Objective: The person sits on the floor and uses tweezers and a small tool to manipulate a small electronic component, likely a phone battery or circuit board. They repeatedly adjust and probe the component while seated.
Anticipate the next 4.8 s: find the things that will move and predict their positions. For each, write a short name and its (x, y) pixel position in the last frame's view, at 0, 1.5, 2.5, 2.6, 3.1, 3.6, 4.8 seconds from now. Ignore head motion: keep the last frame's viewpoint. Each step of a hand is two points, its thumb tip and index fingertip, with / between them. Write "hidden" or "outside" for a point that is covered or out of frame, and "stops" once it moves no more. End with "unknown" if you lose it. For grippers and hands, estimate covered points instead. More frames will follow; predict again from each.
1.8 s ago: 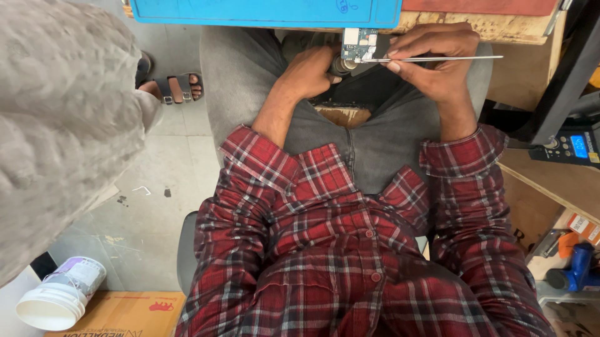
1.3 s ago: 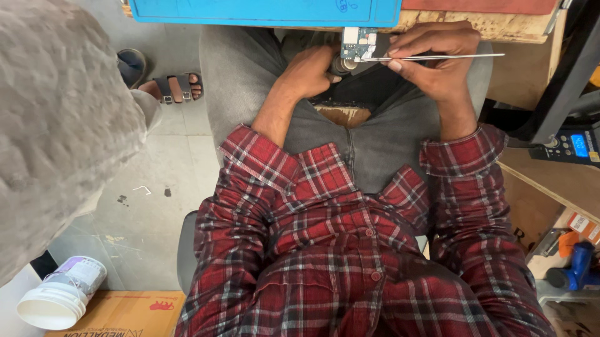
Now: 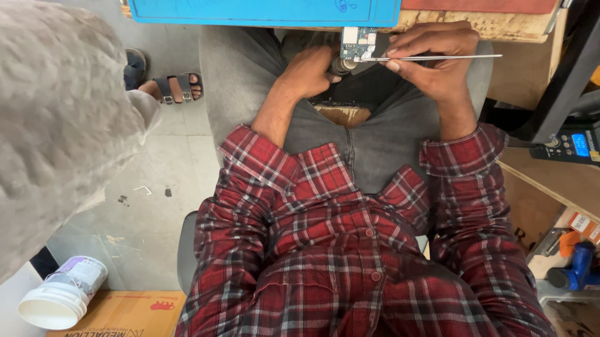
left hand: (337, 78)/(340, 50) (337, 79)/(340, 50) (328, 79)/(338, 55) stops

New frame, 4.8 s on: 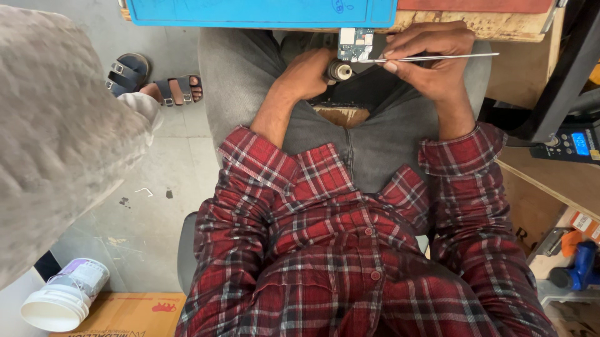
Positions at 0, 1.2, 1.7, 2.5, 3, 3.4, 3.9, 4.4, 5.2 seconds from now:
curved metal tweezers: (427, 58) (424, 87) (423, 91) (438, 114) (594, 129) (583, 133) (480, 67) (550, 178) hidden
hot air gun handpiece: (338, 71) (308, 53) (305, 63) (415, 84) outside outside (542, 66) outside (570, 120)
left hand: (326, 78)/(337, 56) (309, 101)/(315, 82) (307, 106)/(311, 85) (383, 145)/(390, 115) (501, 150)/(552, 98) (366, 120)/(379, 96) (348, 103)/(356, 86) stops
right hand: (386, 62)/(393, 55) (392, 93)/(397, 86) (389, 98)/(395, 87) (409, 142)/(411, 102) outside (592, 109)/outside (481, 42)/(487, 46) (559, 153)/(567, 152) (534, 106)/(550, 103)

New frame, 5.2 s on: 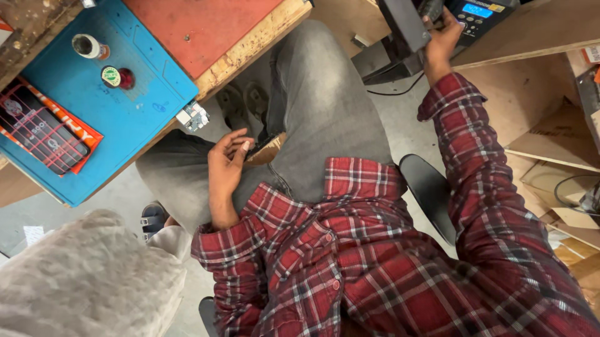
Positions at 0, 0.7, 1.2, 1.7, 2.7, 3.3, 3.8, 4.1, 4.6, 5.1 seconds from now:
phone circuit board: (192, 116) (192, 116) (192, 116) (192, 116) (192, 116) (214, 123) (231, 128) (228, 139) (161, 148) (157, 150)
curved metal tweezers: hidden hidden (358, 38) (270, 32) (275, 97) (287, 101) (314, 113) (314, 123) (317, 92) (315, 97)
hot air gun handpiece: (431, 11) outside outside outside outside outside hidden hidden hidden hidden
left hand: (246, 144)/(245, 129) (252, 150)/(253, 143) (152, 131)/(130, 105) (164, 140)/(144, 103) (174, 144)/(158, 111) (170, 147)/(156, 111) (194, 136)/(197, 133) (230, 126)/(240, 126) (162, 138)/(178, 133) (151, 146)/(160, 135)
right hand: (423, 11)/outside (461, 60)/(456, 71) (338, 33)/(333, 23) (275, 24)/(240, 13) (259, 94)/(254, 95) (275, 99)/(268, 98) (303, 110)/(294, 113) (303, 124)/(297, 125) (315, 93)/(308, 88) (310, 97)/(305, 96)

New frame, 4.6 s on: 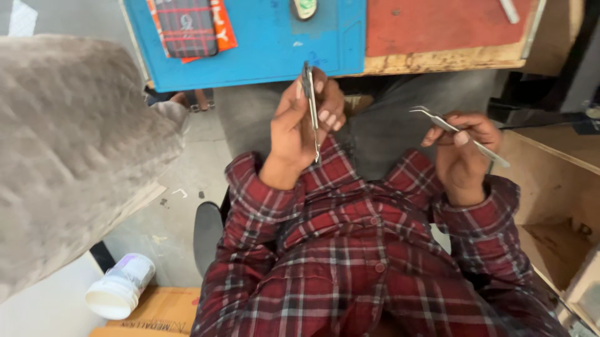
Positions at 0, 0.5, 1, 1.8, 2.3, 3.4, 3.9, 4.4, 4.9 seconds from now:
phone circuit board: (311, 110) (298, 104) (296, 105) (296, 108) (288, 109) (257, 206) (263, 199) (294, 71) (320, 48)
curved metal tweezers: (461, 134) (452, 135) (452, 134) (451, 135) (450, 136) (446, 144) (446, 143) (530, 82) (481, 20)
left hand: (303, 87)/(319, 91) (282, 85)/(300, 80) (281, 103)/(291, 84) (288, 101)/(293, 88) (298, 107)/(273, 85) (350, 201)/(329, 177) (342, 189)/(324, 170) (310, 70)/(292, 42) (333, 67)/(319, 48)
right hand: (461, 135)/(452, 122) (450, 134)/(441, 124) (448, 131)/(439, 124) (447, 132)/(437, 125) (448, 137)/(440, 126) (446, 144)/(439, 130) (441, 145)/(439, 130) (527, 79)/(506, 86) (472, 22)/(463, 55)

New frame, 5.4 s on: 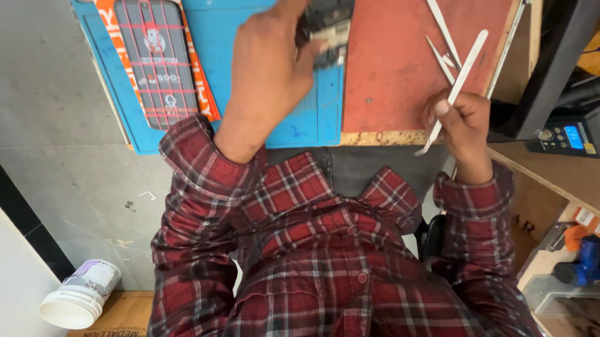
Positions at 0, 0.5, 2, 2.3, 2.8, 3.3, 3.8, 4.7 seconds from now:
phone circuit board: (328, 33) (333, 58) (266, 121) (350, 96) (371, 34) (374, 31) (368, 25) (366, 50)
curved metal tweezers: (456, 91) (452, 99) hidden (412, 45) (405, 48) (405, 44) (421, 51) (451, 53)
metal-capped dispenser bottle: hidden hidden (349, 11) (359, 39) hidden hidden hidden hidden
left hand: (321, 41)/(309, 13) (325, 65)/(330, 21) (268, 126)/(244, 90) (335, 105)/(344, 70) (361, 41)/outside (367, 46)/outside (357, 45)/outside (357, 64)/(354, 1)
right hand: (439, 101)/(433, 122) (434, 111)/(426, 118) (367, 32)/outside (375, 62)/(382, 11) (378, 66)/(392, 39) (378, 65)/(393, 41) (403, 58)/(410, 45) (430, 73)/(424, 74)

